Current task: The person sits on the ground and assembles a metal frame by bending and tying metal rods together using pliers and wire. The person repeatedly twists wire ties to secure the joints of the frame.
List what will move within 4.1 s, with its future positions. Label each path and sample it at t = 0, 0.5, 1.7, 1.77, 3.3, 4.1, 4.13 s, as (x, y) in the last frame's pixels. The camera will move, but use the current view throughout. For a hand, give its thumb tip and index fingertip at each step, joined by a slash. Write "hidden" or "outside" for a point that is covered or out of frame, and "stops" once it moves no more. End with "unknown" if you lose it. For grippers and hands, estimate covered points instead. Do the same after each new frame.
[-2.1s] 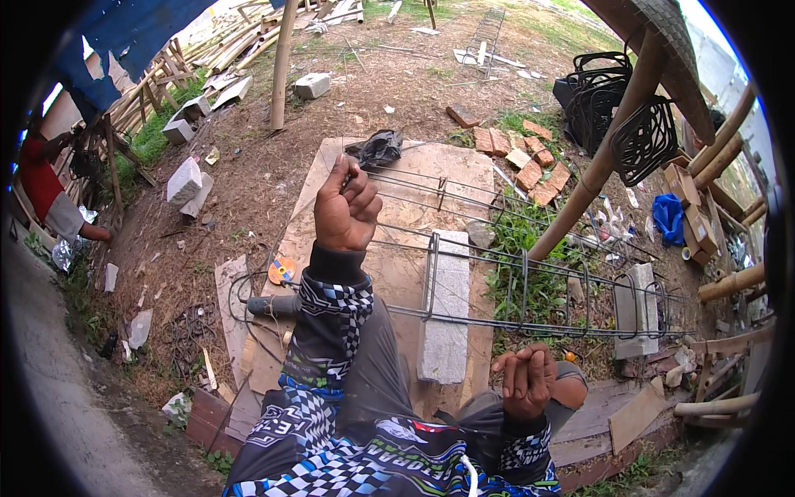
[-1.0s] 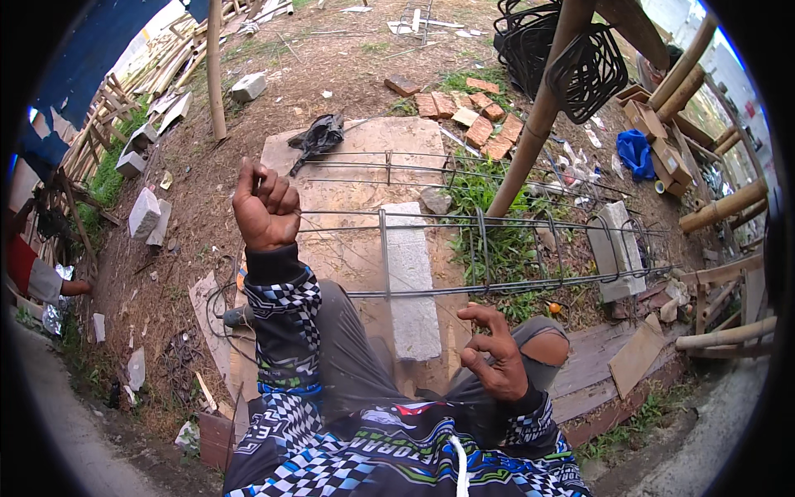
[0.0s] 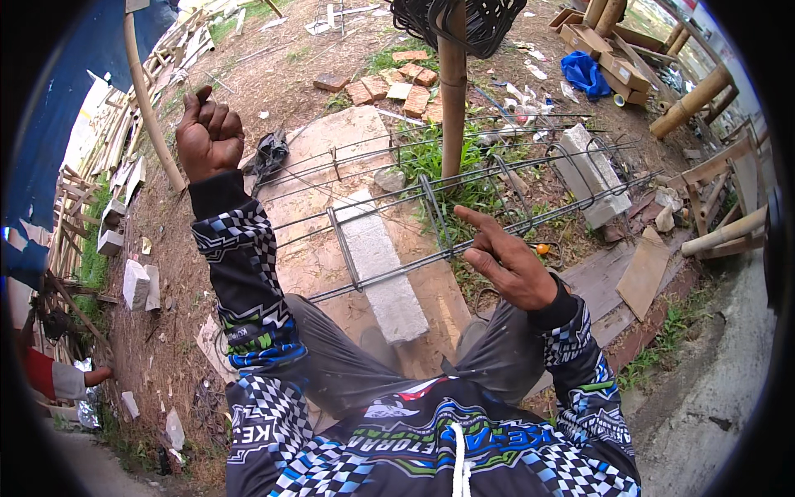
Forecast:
thin piece of tie wire: (202, 102) (441, 124) (441, 200) (440, 199) (425, 147) (339, 159) (345, 162)
left hand: (185, 95)/(206, 86) (370, 35)/(414, 39) (443, 201)/(442, 198) (439, 200)/(438, 196) (408, 120)/(415, 114) (322, 154)/(331, 173) (328, 154)/(337, 172)
right hand: (470, 249)/(459, 244) (459, 158)/(449, 121) (554, 258)/(562, 270) (549, 280)/(570, 290) (431, 157)/(453, 168) (362, 171)/(351, 173) (369, 173)/(358, 176)

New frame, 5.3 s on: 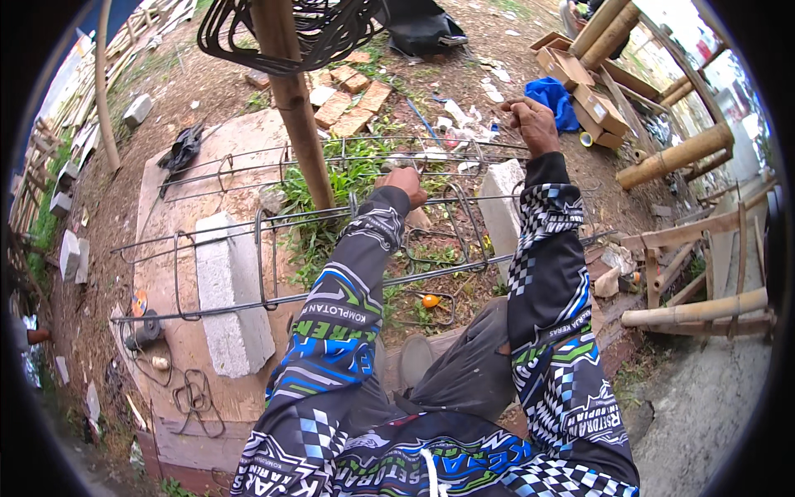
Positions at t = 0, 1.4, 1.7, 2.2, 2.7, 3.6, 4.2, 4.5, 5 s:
thin piece of tie wire: (425, 189) (440, 180) (438, 185) (430, 188) (449, 184) (450, 187) (455, 176) (450, 184) (443, 180)
left hand: (420, 191)/(412, 186) (434, 181)/(428, 180) (434, 180)/(428, 182) (424, 174)/(419, 170) (441, 201)/(437, 197) (443, 186)/(443, 180) (448, 180)/(445, 176) (444, 180)/(438, 177) (449, 182)/(437, 183)
right hand: (507, 105)/(498, 106) (450, 199)/(453, 196) (492, 235)/(492, 234) (449, 210)/(453, 209) (463, 195)/(461, 194) (464, 194)/(468, 193) (468, 180)/(468, 175) (450, 189)/(456, 186) (451, 186)/(459, 186)

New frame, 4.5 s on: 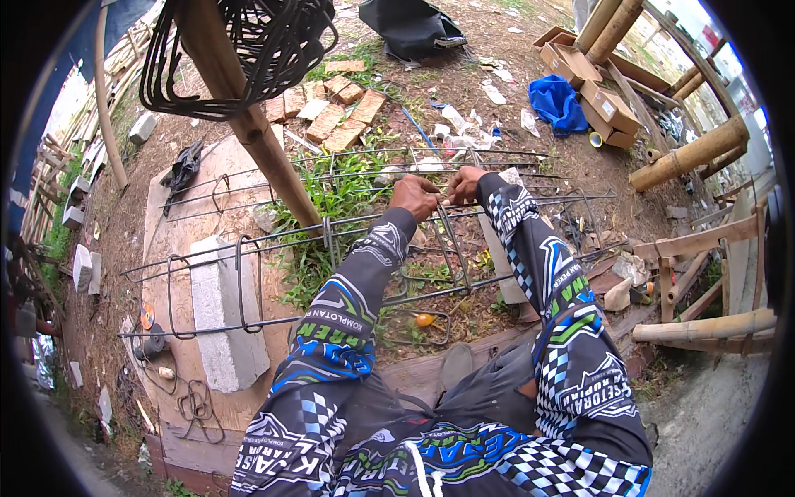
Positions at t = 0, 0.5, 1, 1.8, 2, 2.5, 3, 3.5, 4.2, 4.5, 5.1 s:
green-handled pliers: hidden hidden hidden hidden hidden hidden hidden hidden (595, 333) (527, 227) (484, 169)
thin piece of tie wire: (443, 199) (434, 196) (433, 208) (418, 180) (418, 185) (432, 193) (430, 191) (427, 195) (439, 199) (428, 197) (446, 199)
left hand: (436, 195)/(430, 191) (439, 198)/(428, 199) (435, 197)/(423, 190) (434, 199)/(418, 182) (439, 202)/(429, 191) (431, 200)/(428, 198) (432, 186)/(428, 200) (430, 194)/(420, 193) (427, 204)/(434, 196) (420, 209)/(436, 188) (432, 209)/(442, 182)
right hand: (444, 203)/(452, 199) (441, 203)/(452, 201) (433, 234)/(430, 222) (425, 182)/(425, 173) (423, 184)/(420, 175) (432, 184)/(439, 176) (545, 292)/(548, 302) (492, 365)/(498, 359) (597, 315)/(594, 295) (545, 245)/(528, 221) (490, 162)/(460, 165)

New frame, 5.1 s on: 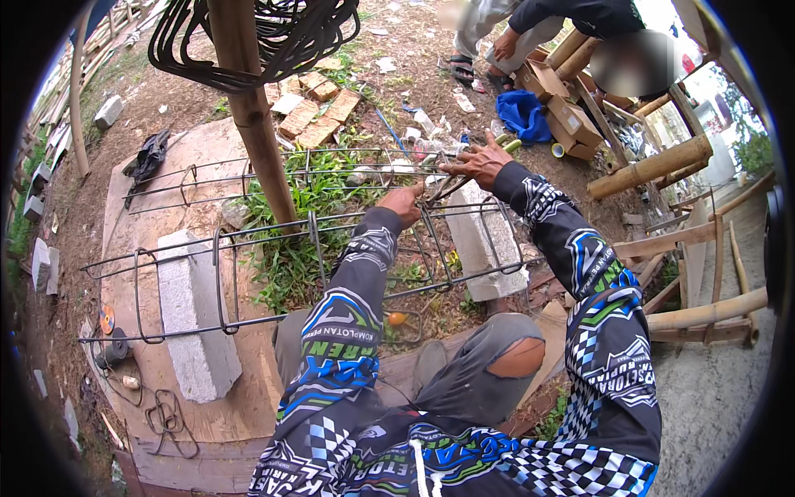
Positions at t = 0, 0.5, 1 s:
green-handled pliers: (465, 173) (449, 158) (449, 145)
thin piece of tie wire: (425, 200) (414, 197) (421, 166)
left hand: (411, 209)/(420, 183) (409, 208)/(416, 186) (450, 180)/(435, 151)
right hand: (469, 167)/(440, 168) (448, 159)/(448, 156) (434, 152)/(427, 138)

